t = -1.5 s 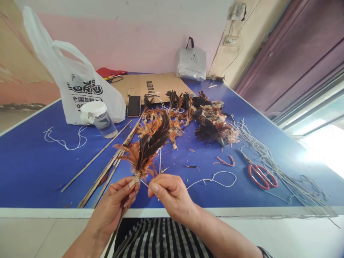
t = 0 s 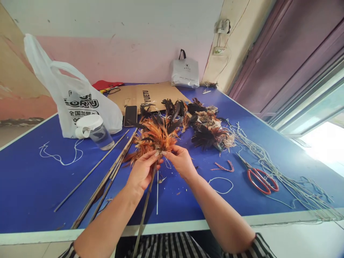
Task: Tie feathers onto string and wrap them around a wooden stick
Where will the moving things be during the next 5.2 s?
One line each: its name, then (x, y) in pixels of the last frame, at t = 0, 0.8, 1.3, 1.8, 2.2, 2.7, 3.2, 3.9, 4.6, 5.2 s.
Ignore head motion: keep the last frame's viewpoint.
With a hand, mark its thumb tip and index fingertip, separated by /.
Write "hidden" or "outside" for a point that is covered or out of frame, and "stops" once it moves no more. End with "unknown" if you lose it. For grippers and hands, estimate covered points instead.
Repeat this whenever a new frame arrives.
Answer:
wooden stick with orange and black feathers: (159, 150) (159, 154) (159, 152) (160, 152) (159, 152) (159, 151) (156, 150) (135, 154) (159, 156) (156, 156)
white binding string: (210, 182) (210, 182) (210, 182) (210, 182) (210, 182) (210, 182) (210, 182) (214, 176) (203, 181) (203, 181)
left hand: (161, 154)/(159, 152) (162, 159)/(161, 160) (161, 157)/(159, 154) (162, 157)/(160, 153) (159, 157)/(158, 153) (159, 156)/(159, 153) (158, 156)/(159, 155) (136, 167)/(128, 165) (160, 162)/(161, 157) (161, 163)/(158, 155)
right hand: (163, 153)/(162, 152) (163, 157)/(160, 157) (161, 155)/(164, 152) (161, 155)/(162, 156) (162, 157)/(161, 152) (161, 155)/(163, 153) (163, 154)/(164, 152) (166, 160)/(167, 151) (164, 156)/(162, 155) (162, 157)/(159, 159)

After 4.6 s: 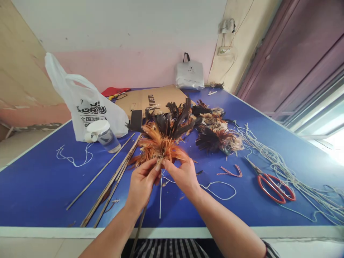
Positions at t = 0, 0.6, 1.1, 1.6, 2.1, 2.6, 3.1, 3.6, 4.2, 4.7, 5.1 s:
wooden stick with orange and black feathers: (160, 159) (158, 160) (159, 160) (149, 159) (145, 157) (151, 176) (149, 182) (145, 171) (123, 167) (129, 167) (130, 166)
white binding string: (207, 187) (207, 187) (207, 187) (208, 184) (201, 187) (161, 178) (201, 214) (169, 226) (169, 205) (161, 209) (162, 210)
tuft of orange feathers: hidden hidden hidden hidden hidden hidden hidden hidden (155, 150) (157, 147) (162, 141)
left hand: (161, 166)/(163, 160) (162, 167)/(160, 158) (160, 168)/(159, 159) (152, 164)/(154, 161) (146, 161)/(150, 159) (144, 184)/(153, 178) (139, 190)/(145, 177) (144, 178)/(146, 173) (125, 175)/(127, 174) (130, 174)/(130, 172) (132, 173)/(132, 169)
right hand: (165, 159)/(163, 158) (163, 161)/(160, 163) (161, 162)/(160, 165) (159, 170)/(155, 158) (155, 175)/(155, 183) (160, 179)/(164, 185) (153, 182)/(156, 185) (147, 187)/(140, 198) (160, 186)/(159, 204) (160, 153)/(164, 155) (167, 149)/(168, 152)

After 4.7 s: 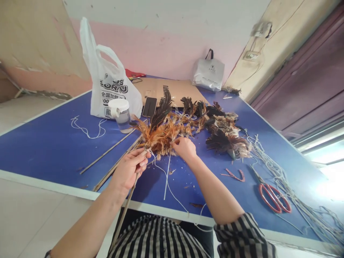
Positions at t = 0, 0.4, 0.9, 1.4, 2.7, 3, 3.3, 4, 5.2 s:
wooden stick with orange and black feathers: (147, 148) (149, 147) (153, 147) (157, 151) (159, 156) (159, 157) (159, 156) (175, 145) (175, 146)
white binding string: (171, 191) (173, 192) (176, 194) (178, 195) (177, 197) (178, 197) (178, 197) (187, 185) (189, 190)
tuft of orange feathers: (175, 136) (183, 131) (189, 132) (172, 139) (172, 147) (163, 152) (154, 156) (192, 130) (194, 137)
left hand: (148, 155)/(148, 153) (150, 154)/(150, 150) (152, 155)/(154, 146) (159, 155)/(161, 151) (160, 159)/(161, 154) (162, 158)/(158, 154) (161, 156)/(158, 155) (175, 146)/(175, 146) (175, 148)/(173, 154)
right hand: (172, 143)/(175, 146) (181, 140)/(180, 144) (183, 142)/(183, 145) (167, 156)/(166, 158) (168, 164)/(164, 162) (166, 161)/(167, 163) (164, 160)/(162, 158) (183, 149)/(183, 152) (178, 149)/(173, 147)

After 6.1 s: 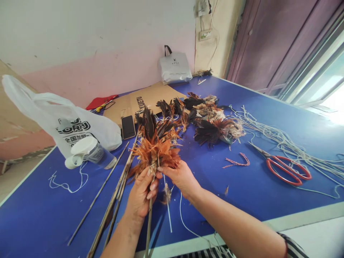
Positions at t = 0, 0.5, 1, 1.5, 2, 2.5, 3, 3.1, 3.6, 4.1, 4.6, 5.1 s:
wooden stick with orange and black feathers: (153, 166) (146, 165) (138, 179) (141, 206) (118, 208) (140, 188) (142, 189) (135, 193) (143, 186) (149, 169) (148, 165) (145, 168)
white binding string: (182, 219) (179, 220) (182, 242) (143, 209) (174, 221) (213, 237) (198, 234) (198, 234) (197, 226) (182, 203) (176, 196) (175, 199)
left hand: (154, 172)/(155, 171) (146, 170)/(145, 170) (139, 192)/(135, 186) (128, 222)/(128, 220) (117, 221)/(115, 217) (140, 195)/(140, 189) (141, 194)/(141, 195) (139, 191)/(137, 195) (146, 183)/(143, 184) (152, 173)/(154, 170) (151, 173)/(152, 171) (147, 173)/(149, 179)
right hand: (159, 165)/(160, 169) (156, 175)/(152, 178) (145, 204)/(143, 208) (156, 205)/(154, 210) unknown

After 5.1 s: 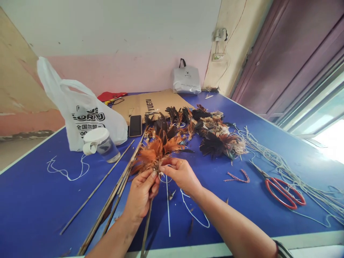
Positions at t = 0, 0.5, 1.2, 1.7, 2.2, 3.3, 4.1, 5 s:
wooden stick with orange and black feathers: (157, 166) (154, 171) (138, 176) (132, 169) (138, 169) (144, 177) (146, 178) (142, 177)
white binding string: (184, 201) (201, 222) (181, 183) (185, 191) (185, 185) (170, 212) (167, 207) (178, 201)
tuft of orange feathers: hidden hidden (161, 165) (158, 164) (158, 161) (151, 163) (148, 166) hidden
left hand: (159, 172)/(158, 178) (158, 176)/(156, 183) (138, 188)/(136, 187) (134, 178)/(132, 176) (138, 180)/(137, 178) (145, 180)/(147, 179) (147, 180)/(149, 183) (143, 178)/(143, 184)
right hand: (160, 168)/(159, 168) (166, 185)/(179, 195) (176, 171)/(173, 177) (167, 166)/(167, 167) (168, 164)/(169, 166) (149, 179)/(150, 182) (149, 179)/(151, 183) (170, 191)/(172, 192)

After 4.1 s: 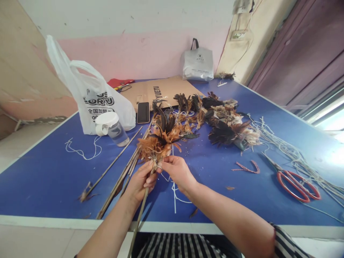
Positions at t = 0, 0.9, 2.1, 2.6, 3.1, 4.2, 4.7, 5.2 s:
wooden stick with orange and black feathers: (155, 161) (151, 160) (157, 159) (157, 165) (146, 169) (177, 190) (179, 194) (170, 180)
white binding string: (175, 188) (185, 183) (175, 178) (163, 186) (207, 199) hidden (185, 213) (176, 208)
left hand: (156, 163)/(157, 166) (152, 161)/(152, 166) (157, 161)/(158, 166) (159, 167)/(154, 166) (148, 174)/(149, 172) (173, 200)/(179, 196) (179, 196)/(179, 195) (170, 185)/(173, 184)
right hand: (158, 162)/(160, 166) (178, 174)/(179, 175) (182, 184)/(172, 189) (171, 192)/(167, 200) (162, 217)/(160, 227) unknown

